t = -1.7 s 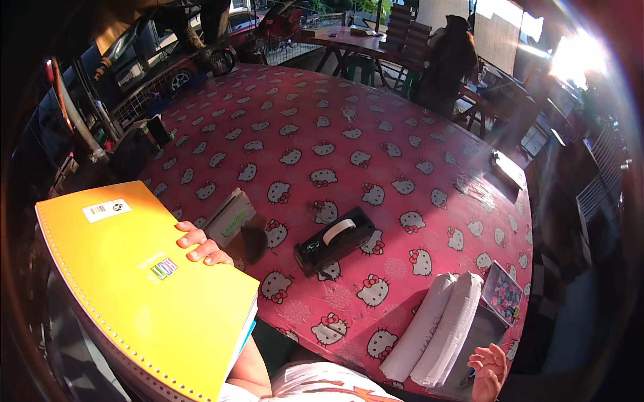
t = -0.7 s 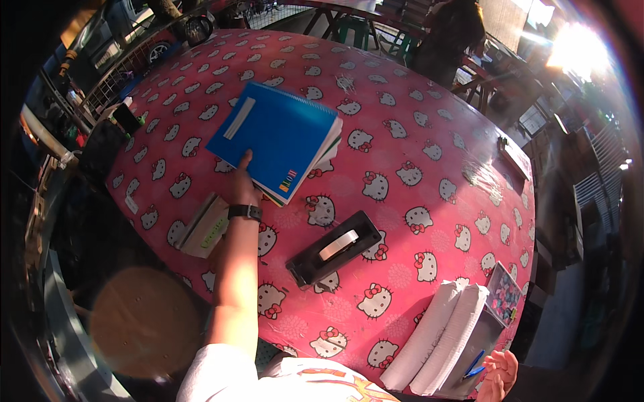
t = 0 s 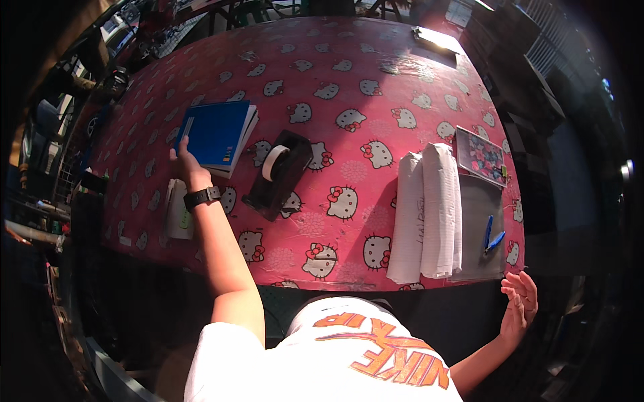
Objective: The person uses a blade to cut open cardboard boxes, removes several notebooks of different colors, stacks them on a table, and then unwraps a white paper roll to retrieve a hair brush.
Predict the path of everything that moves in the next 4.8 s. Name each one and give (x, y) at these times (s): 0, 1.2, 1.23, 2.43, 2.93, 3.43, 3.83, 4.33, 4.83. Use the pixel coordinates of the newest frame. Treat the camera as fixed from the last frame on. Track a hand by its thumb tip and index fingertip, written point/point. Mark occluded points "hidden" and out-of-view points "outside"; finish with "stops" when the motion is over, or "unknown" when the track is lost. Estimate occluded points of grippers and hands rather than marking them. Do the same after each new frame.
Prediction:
blue-topped notebook stack: hidden (579, 330) (579, 330) (570, 319) (567, 316) (575, 318) (588, 330) (574, 323) (567, 324)
left hand: (186, 137)/(174, 149) (575, 296)/(579, 290) (575, 302)/(579, 297) (569, 319)/(571, 317) (573, 314)/(574, 312) (572, 311)/(574, 307) (573, 306)/(568, 308) (563, 317)/(559, 311) (556, 319)/(551, 313)
right hand: (518, 297)/(522, 271) (542, 368)/(541, 365) (545, 364)/(544, 361) (564, 323)/(557, 325) (559, 320)/(553, 324) (568, 323)/(562, 323) (575, 339)/(575, 334) (560, 333)/(554, 332) (553, 327)/(557, 327)

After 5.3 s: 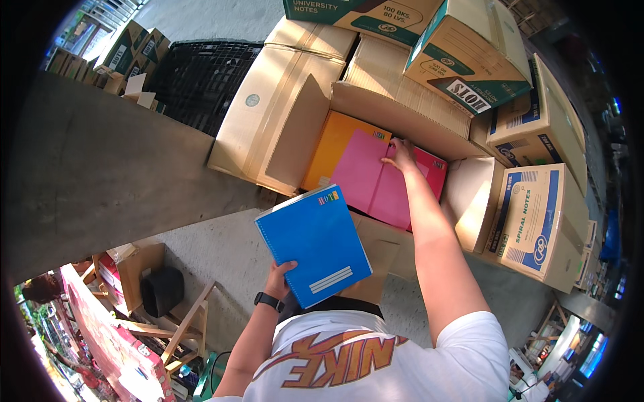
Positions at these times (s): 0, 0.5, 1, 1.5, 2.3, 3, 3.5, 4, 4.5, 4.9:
blue-topped notebook stack: (314, 246) (238, 276) (231, 299) (226, 295) (325, 224) (305, 224) stops
pink paper sheet: (376, 179) (348, 186) (216, 128) (247, 136) (240, 148) stops
red-topped notebook stack: (431, 179) (431, 179) (431, 179) (431, 179) (407, 185) (426, 186) (415, 183) stops
left hand: (292, 263)/(294, 251) (217, 309)/(224, 287) (218, 331)/(223, 309) (211, 326)/(219, 304) (289, 246)/(300, 230) (280, 234)/(285, 225) stops
right hand: (380, 160)/(392, 143) (378, 156)/(380, 143) (281, 96)/(290, 91) (289, 113)/(299, 112) (424, 189)/(418, 190) (405, 184)/(426, 184) (436, 184)/(429, 183) (425, 183)/(417, 181) (424, 185)/(413, 180) (426, 177)/(416, 174)

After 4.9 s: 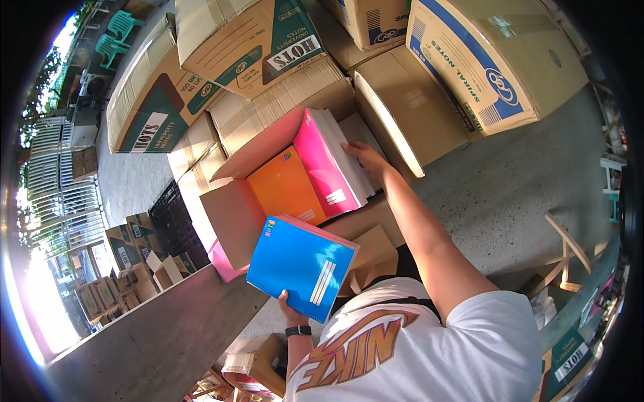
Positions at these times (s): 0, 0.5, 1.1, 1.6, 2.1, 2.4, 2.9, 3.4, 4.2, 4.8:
blue-topped notebook stack: (301, 267) (301, 268) (301, 268) (301, 269) (304, 268) (303, 268) (303, 267) (303, 266) (290, 275) (315, 352)
red-topped notebook stack: (330, 164) (336, 161) (336, 163) (335, 163) (335, 163) (336, 163) (330, 164) (332, 163) (317, 148) (200, 249)
right hand: (343, 145)/(341, 147) (357, 142)/(358, 134) (351, 147)/(348, 124) (348, 141)/(348, 141) (350, 141)/(356, 140) (358, 138)/(353, 143) (354, 139)/(354, 139) (355, 139)/(353, 136) (354, 141)/(349, 133) (214, 223)/(218, 218)

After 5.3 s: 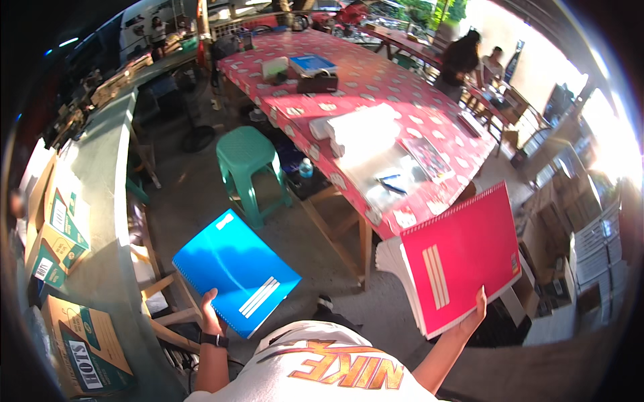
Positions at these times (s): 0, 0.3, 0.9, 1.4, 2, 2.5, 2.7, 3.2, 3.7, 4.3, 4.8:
blue-topped notebook stack: (235, 272) (203, 236) (192, 142) (198, 102) (256, 34) (311, 18) (316, 45) (313, 44) (320, 45) (320, 45) hidden
red-topped notebook stack: (456, 259) (405, 106) (323, 17) (312, 55) (313, 56) (313, 56) (313, 56) (313, 56) (313, 56) hidden hidden
left hand: (214, 290)/(220, 281) (188, 265)/(199, 259) (176, 164)/(185, 167) (182, 115)/(190, 121) (228, 50)/(237, 53) (293, 26)/(303, 29) (307, 46)/(311, 49) (305, 45)/(299, 53) (268, 77)/(271, 80) (316, 176)/(319, 180) (377, 370)/(375, 372)
right hand: (483, 292)/(477, 277) (445, 141)/(436, 133) (351, 27)/(348, 26) (325, 64)/(327, 69) (319, 62)/(332, 64) (340, 58)/(340, 61) (350, 70)/(350, 73) (335, 60)/(336, 61) (305, 73)/(310, 71) (296, 208)/(309, 214) outside

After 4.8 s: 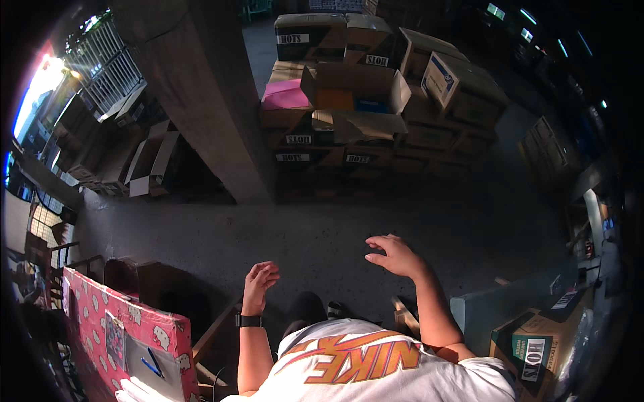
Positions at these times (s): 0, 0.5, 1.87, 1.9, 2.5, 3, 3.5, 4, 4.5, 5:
orange-topped notebook stack: (334, 99) (334, 99) (339, 100) (340, 97) (343, 87) (358, 47) (344, 103) (343, 108) (342, 113) (339, 119)
blue-topped notebook stack: (370, 106) (370, 106) (370, 106) (370, 106) (370, 106) (370, 106) (370, 106) (366, 120) (363, 124) (367, 111)
left hand: (267, 266)/(271, 262) (276, 152)/(279, 153) (312, 128)/(310, 131) (312, 128)/(310, 132) (318, 122)/(315, 125) (311, 78)/(320, 89) (326, 115)/(325, 121) stops
right hand: (368, 257)/(369, 241) (355, 136)/(357, 131) (341, 113)/(345, 123) (343, 110)/(344, 119) (343, 104)/(345, 111) (362, 72)/(356, 74) (361, 110)/(365, 112) (376, 115)/(381, 122) (374, 121)/(378, 125) (371, 113)/(379, 115)

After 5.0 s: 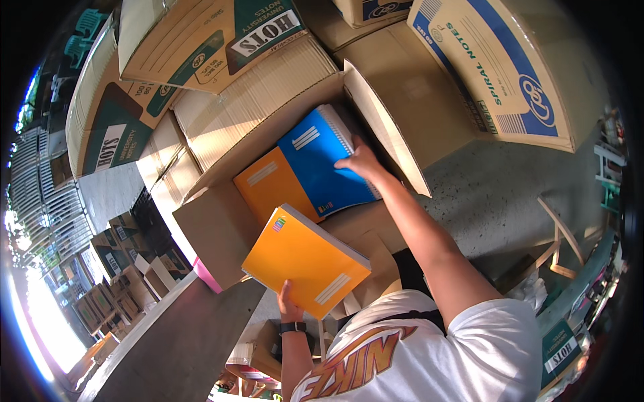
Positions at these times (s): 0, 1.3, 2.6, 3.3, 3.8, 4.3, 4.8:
orange-topped notebook stack: (306, 261) (304, 257) (298, 324) (372, 397) (416, 400) outside outside
blue-topped notebook stack: (328, 162) (325, 161) (341, 156) outside outside outside outside
left hand: (289, 281)/(291, 271) (288, 283)/(290, 270) (303, 353)/(297, 338) (384, 400)/(381, 395) (424, 401)/(423, 397) outside/(423, 401) outside
right hand: (338, 163)/(350, 137) (339, 157)/(355, 137) (351, 160)/(353, 147) outside outside outside outside

